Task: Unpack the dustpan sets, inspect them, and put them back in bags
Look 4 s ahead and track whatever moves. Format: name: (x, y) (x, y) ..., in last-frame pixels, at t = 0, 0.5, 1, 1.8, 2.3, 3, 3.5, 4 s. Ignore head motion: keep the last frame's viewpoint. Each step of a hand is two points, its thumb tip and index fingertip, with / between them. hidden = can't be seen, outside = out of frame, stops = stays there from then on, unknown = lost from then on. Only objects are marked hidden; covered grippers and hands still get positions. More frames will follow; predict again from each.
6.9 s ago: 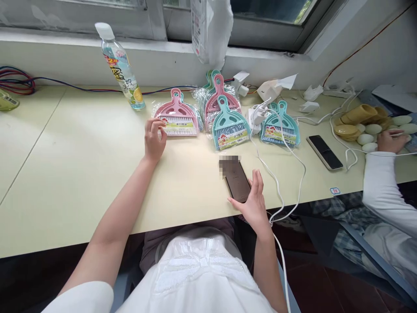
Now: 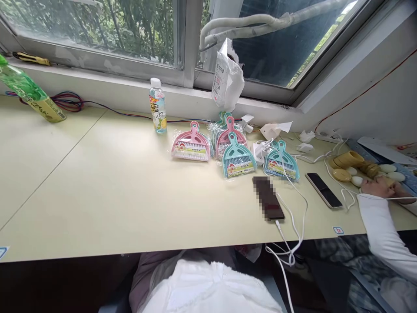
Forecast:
teal dustpan and brush set in clear bag: (238, 160) (238, 160) (238, 160) (242, 160) (239, 150) (190, 162) stops

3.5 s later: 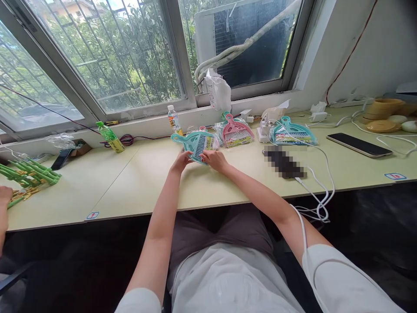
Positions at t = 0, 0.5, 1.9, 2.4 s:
teal dustpan and brush set in clear bag: (197, 144) (198, 144) (208, 148) (205, 154)
left hand: (194, 153)/(193, 146) (190, 150)/(192, 148) (189, 152)/(190, 149) (183, 142)/(188, 147)
right hand: (202, 155)/(204, 158) (210, 144)/(212, 146) (215, 141)/(217, 142) (209, 145)/(210, 144)

